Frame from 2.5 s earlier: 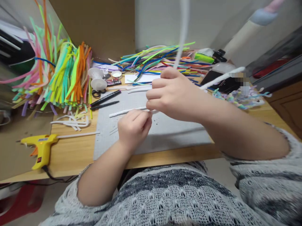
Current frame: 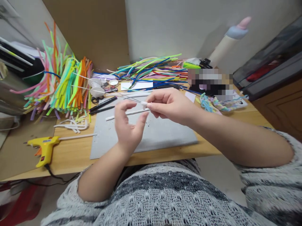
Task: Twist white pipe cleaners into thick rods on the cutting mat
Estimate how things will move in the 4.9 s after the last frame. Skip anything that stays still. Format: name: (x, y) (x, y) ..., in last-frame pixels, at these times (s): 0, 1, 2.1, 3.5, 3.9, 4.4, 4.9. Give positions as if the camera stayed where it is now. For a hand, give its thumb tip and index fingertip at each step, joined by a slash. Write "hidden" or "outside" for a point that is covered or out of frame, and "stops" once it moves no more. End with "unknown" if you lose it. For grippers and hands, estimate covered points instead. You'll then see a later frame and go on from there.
white pipe cleaner rod with wire core: (163, 108) (174, 141) (172, 128) (172, 150) (170, 133) (176, 144) (167, 139)
left hand: (144, 113)/(137, 106) (161, 131)/(160, 133) (162, 137)/(161, 138) (153, 136)/(153, 140) (160, 142)/(157, 145) (149, 137)/(148, 140) (157, 141)/(155, 144)
right hand: (145, 105)/(147, 109) (168, 144)/(167, 147) (169, 130)/(164, 128) (168, 153)/(162, 153) (168, 136)/(163, 133) (167, 145)/(159, 144) (166, 142)/(163, 141)

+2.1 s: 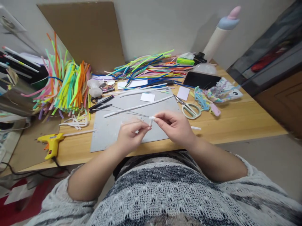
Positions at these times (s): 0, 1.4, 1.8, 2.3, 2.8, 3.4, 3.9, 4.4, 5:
white pipe cleaner rod with wire core: (158, 119) (158, 138) (158, 124) (162, 134) (155, 129) (160, 135) (164, 121) (162, 136) (161, 138)
left hand: (150, 128)/(150, 130) (140, 126)/(140, 130) (150, 133)/(148, 136) (136, 127)/(136, 130) (147, 132)/(146, 136) (134, 127)/(135, 129) (152, 140)/(151, 142) (143, 125)/(142, 127) (143, 128)/(141, 130)
right hand: (155, 121)/(151, 120) (154, 142)/(151, 142) (154, 126)/(150, 124) (155, 135)/(148, 135) (151, 131)/(150, 131) (155, 139)/(150, 140) (157, 124)/(151, 121) (157, 138)/(153, 137) (159, 141)/(152, 142)

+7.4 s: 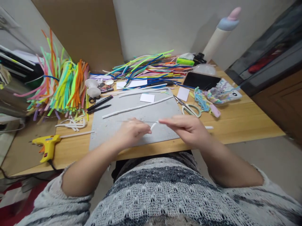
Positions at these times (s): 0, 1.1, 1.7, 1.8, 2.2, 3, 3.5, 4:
white pipe cleaner rod with wire core: (168, 123) (167, 124) (172, 118) (181, 123) (169, 120) (176, 132) (181, 128) (183, 126)
left hand: (149, 131)/(149, 133) (152, 131)/(151, 133) (150, 129)/(149, 131) (148, 128)/(148, 130) (150, 132)/(149, 133) (143, 125)/(143, 127) (144, 125)/(142, 127) (147, 127)/(146, 128)
right hand: (170, 127)/(157, 124) (170, 127)/(157, 124) (171, 121)/(160, 117) (171, 124)/(159, 121) (170, 123)/(159, 119) (168, 135)/(157, 137) (170, 132)/(158, 132) (171, 130)/(160, 129)

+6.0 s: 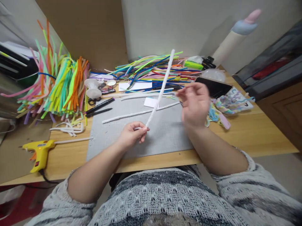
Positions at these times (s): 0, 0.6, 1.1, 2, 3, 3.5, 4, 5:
white pipe cleaner rod with wire core: (160, 95) (164, 102) (164, 102) (163, 102) (164, 112) (168, 125) (170, 119) (169, 122)
left hand: (150, 130)/(147, 132) (153, 133)/(149, 135) (149, 130)/(147, 133) (152, 138)/(151, 141) (135, 120)/(139, 120) (138, 120)/(137, 112) (141, 123)/(142, 123) (142, 126)/(144, 127)
right hand: (185, 90)/(180, 86) (158, 107)/(157, 104) (159, 103)/(155, 105) (158, 108)/(158, 112) (150, 121)/(148, 116) (151, 123)/(148, 125) (152, 122)/(149, 121) (151, 125)/(148, 125)

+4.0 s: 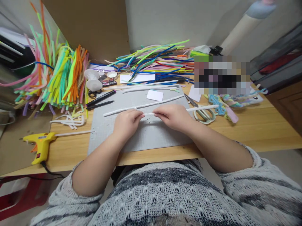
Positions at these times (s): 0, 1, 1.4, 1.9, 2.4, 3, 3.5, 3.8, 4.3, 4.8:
left hand: (144, 115)/(144, 115) (145, 119)/(146, 120) (148, 120)/(147, 123) (145, 119)/(146, 118) (142, 116)/(145, 114) (145, 119)/(145, 122) (144, 118)/(145, 113) (145, 119)/(145, 120) (146, 120)/(147, 115) (147, 120)/(145, 122)
right hand: (156, 115)/(152, 114) (154, 117)/(150, 118) (152, 120)/(152, 120) (153, 118)/(152, 119) (153, 118)/(150, 118) (152, 119)/(150, 119) (153, 117)/(151, 117) (153, 118)/(151, 119) (152, 118)/(151, 119) (155, 115)/(152, 111)

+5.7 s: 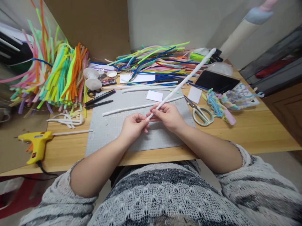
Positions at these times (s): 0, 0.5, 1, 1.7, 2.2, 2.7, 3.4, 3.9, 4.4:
white pipe cleaner rod with wire core: (175, 91) (175, 89) (177, 92) (178, 96) (178, 97) (178, 98) (171, 119) (184, 116) (172, 118)
left hand: (152, 119)/(146, 121) (150, 120)/(145, 122) (150, 121)/(145, 123) (149, 121)/(145, 123) (149, 120)/(145, 123) (144, 119)/(143, 121) (150, 127)/(148, 127) (149, 120)/(148, 122) (148, 125)/(145, 128)
right hand: (151, 110)/(152, 110) (160, 98)/(159, 99) (179, 83)/(173, 88) (201, 72)/(189, 77) (213, 68)/(198, 72) (148, 119)/(146, 117) (155, 129)/(152, 132) (156, 116)/(154, 116) (155, 128)/(150, 129)

